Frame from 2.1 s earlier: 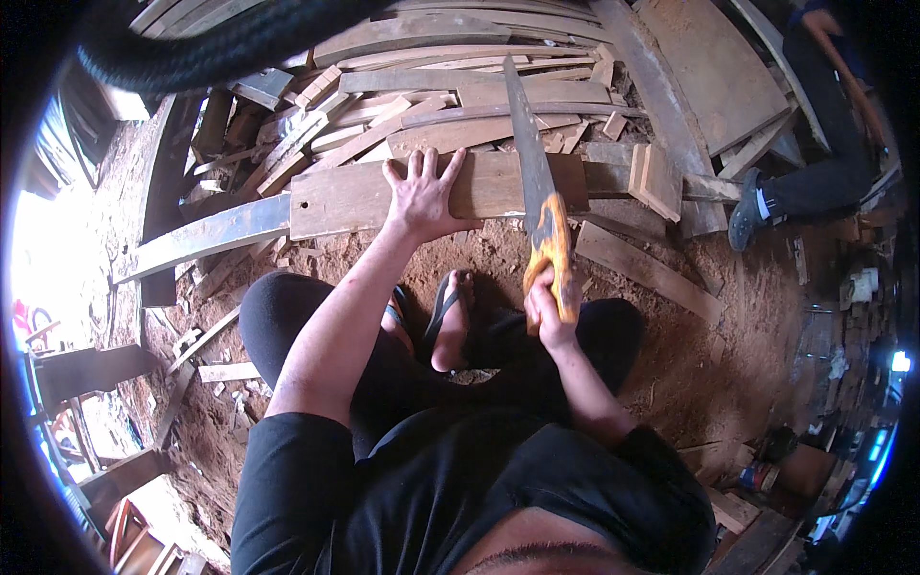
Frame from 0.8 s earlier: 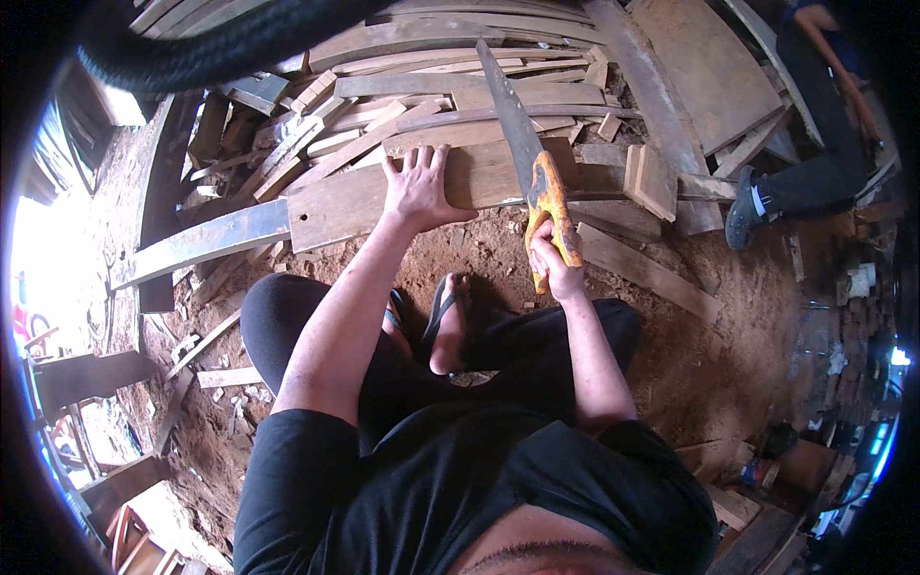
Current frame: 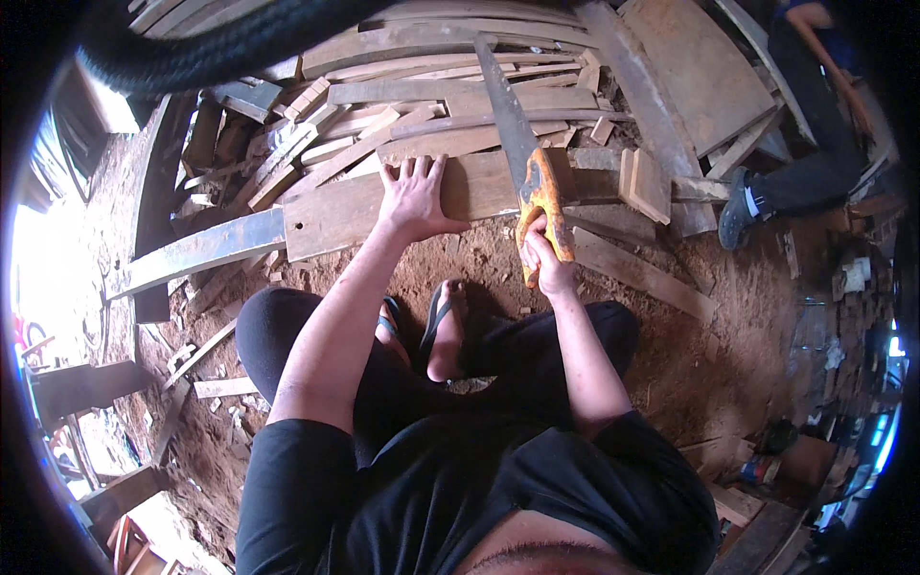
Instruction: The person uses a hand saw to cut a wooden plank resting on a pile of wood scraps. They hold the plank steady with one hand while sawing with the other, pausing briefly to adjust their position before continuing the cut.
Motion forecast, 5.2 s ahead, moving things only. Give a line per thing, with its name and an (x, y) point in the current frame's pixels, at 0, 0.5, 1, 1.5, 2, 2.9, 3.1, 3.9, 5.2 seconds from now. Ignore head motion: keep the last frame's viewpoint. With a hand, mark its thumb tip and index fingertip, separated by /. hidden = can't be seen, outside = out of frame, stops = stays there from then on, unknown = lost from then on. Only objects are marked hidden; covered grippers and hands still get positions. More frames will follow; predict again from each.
hand saw with yellow-orange handle: (520, 152) (530, 178) (520, 149) (521, 150) (521, 153) (522, 151) (521, 151) (519, 149) (535, 209)
left hand: (461, 229)/(440, 149) (461, 232)/(441, 153) (465, 234)/(442, 153) (460, 233)/(443, 153) (462, 234)/(441, 154) (473, 231)/(454, 151) (485, 234)/(462, 152) stops
right hand: (526, 234)/(531, 237) (539, 247)/(543, 256) (525, 217)/(530, 219) (524, 215)/(527, 217) (524, 215)/(527, 221) (526, 215)/(526, 223) (525, 215)/(531, 228) (519, 221)/(524, 230) (532, 312)/(537, 315)

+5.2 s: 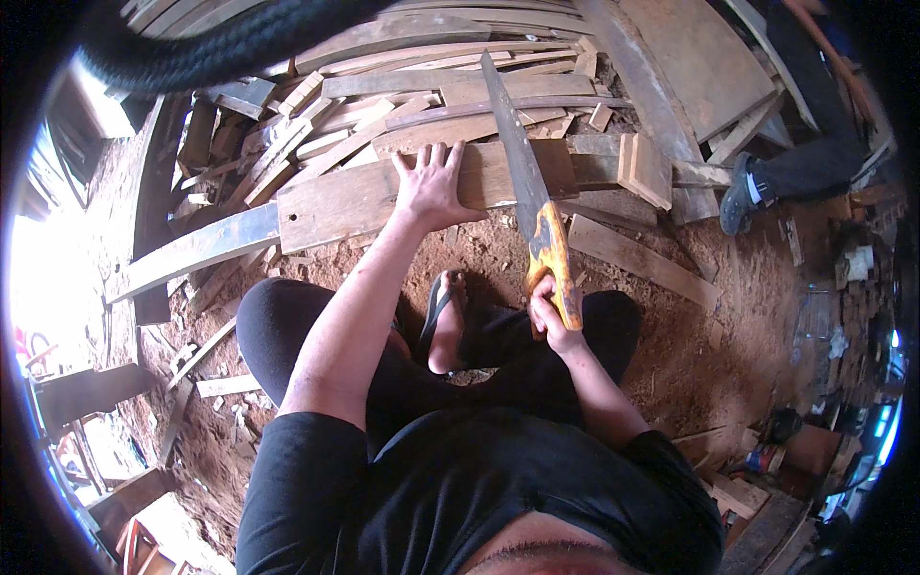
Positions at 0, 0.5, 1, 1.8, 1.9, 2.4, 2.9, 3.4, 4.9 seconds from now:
hand saw with yellow-orange handle: (533, 196) (537, 214) (528, 168) (517, 145) (525, 171) (536, 207) stops
right hand: (532, 300)/(537, 304) (539, 330)/(543, 333) (532, 257)/(539, 265) (524, 219)/(533, 228) (539, 260)/(546, 269) (543, 323)/(550, 325) stops

